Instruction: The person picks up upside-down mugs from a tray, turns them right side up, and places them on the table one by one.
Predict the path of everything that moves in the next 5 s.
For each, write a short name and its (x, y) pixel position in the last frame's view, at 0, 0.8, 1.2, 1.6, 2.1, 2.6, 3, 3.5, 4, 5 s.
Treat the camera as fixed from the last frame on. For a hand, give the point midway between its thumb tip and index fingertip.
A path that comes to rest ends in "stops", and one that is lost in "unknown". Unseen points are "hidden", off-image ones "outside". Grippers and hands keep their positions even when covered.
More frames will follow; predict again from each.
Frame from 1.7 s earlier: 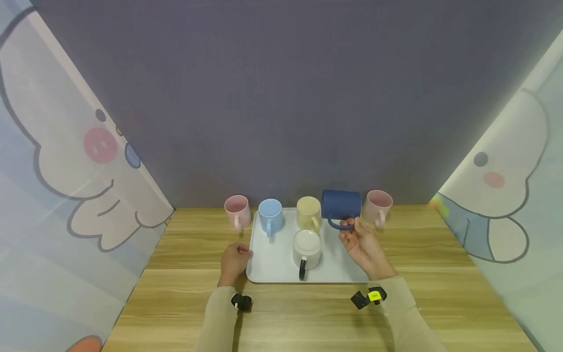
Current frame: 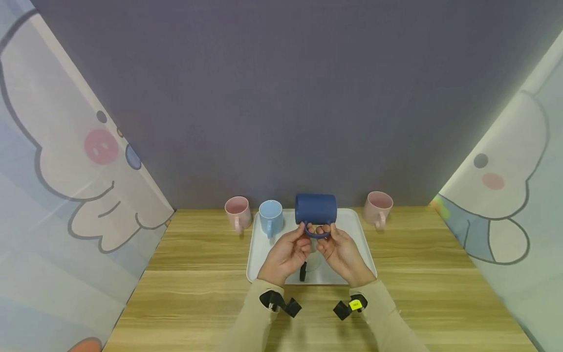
dark blue mug: (316, 209) (310, 212) (285, 208) (246, 203) (210, 207) (207, 218) (214, 221) stops
left hand: (306, 228) (300, 228) (276, 225) (240, 221) (210, 221) (206, 231) (213, 234) (212, 232) (212, 230) (212, 226)
right hand: (330, 230) (322, 241) (354, 240) (375, 248) (374, 258) stops

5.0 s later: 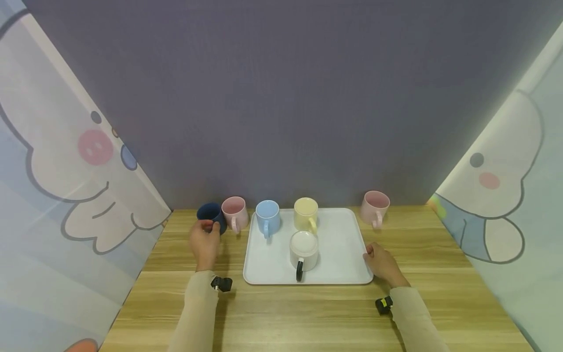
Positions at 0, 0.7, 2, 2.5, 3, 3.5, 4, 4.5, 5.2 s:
left hand: (209, 226) (260, 230) (267, 229) (264, 227) (261, 225) (260, 226) (260, 226) (259, 224) (262, 221)

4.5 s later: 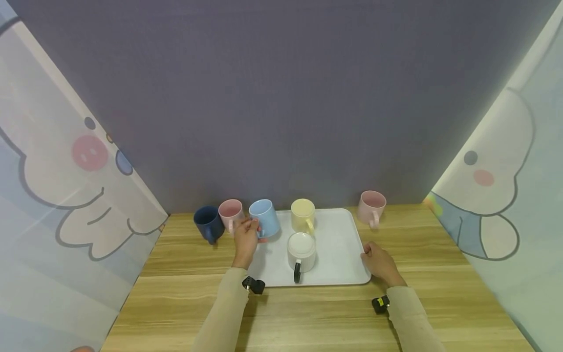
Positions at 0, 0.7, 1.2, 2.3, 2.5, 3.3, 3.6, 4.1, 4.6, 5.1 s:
light blue mug: (265, 218) (269, 214) (271, 212) (273, 210) (273, 209) (276, 208) (277, 208) (281, 206) (291, 207) (294, 207)
left hand: (256, 227) (259, 224) (259, 220) (248, 217) (248, 218) (255, 224) (256, 226) (263, 223) (273, 225) (279, 225)
right hand: (368, 259) (367, 258) (368, 258) (368, 259) (368, 259) (368, 259) (368, 257) (323, 238) (299, 233) (299, 228)

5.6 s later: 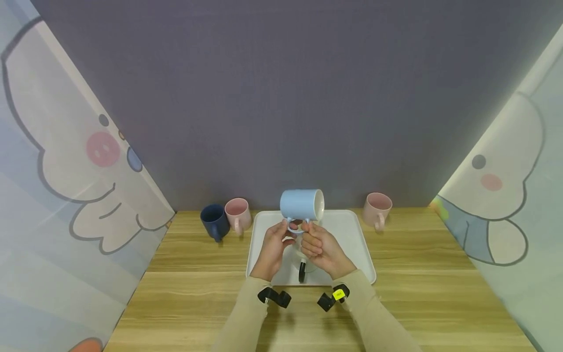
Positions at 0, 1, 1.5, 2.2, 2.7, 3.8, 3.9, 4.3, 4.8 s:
light blue mug: (302, 204) (340, 205) (367, 214) (410, 221) (405, 221) stops
left hand: (291, 226) (245, 257) stops
right hand: (308, 227) (344, 233) (372, 240) (411, 238) (405, 234) (403, 230) (403, 230) (402, 231) (397, 226)

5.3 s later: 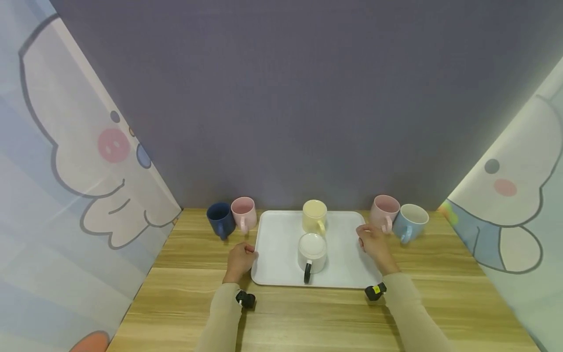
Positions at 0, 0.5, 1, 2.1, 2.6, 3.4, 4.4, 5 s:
pale yellow mug: (315, 215) (315, 215) (315, 216) (320, 221) (321, 222) (325, 217) (325, 207) (326, 208)
right hand: (362, 233) (339, 232) (322, 233) (330, 237) (334, 238) (339, 230) (338, 220) (339, 220)

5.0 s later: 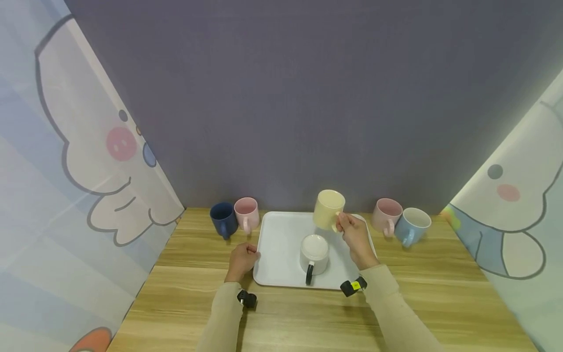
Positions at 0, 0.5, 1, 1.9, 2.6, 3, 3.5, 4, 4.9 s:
pale yellow mug: (329, 209) (326, 207) (324, 207) (322, 203) (322, 204) (320, 203) (309, 205) (310, 205) (289, 212)
left hand: (255, 258) (255, 258) (255, 258) (255, 258) (255, 258) (272, 240) (296, 226) (300, 225) (281, 232)
right hand: (341, 221) (340, 219) (342, 219) (339, 221) (337, 222) (336, 219) (326, 224) (327, 225) (352, 236)

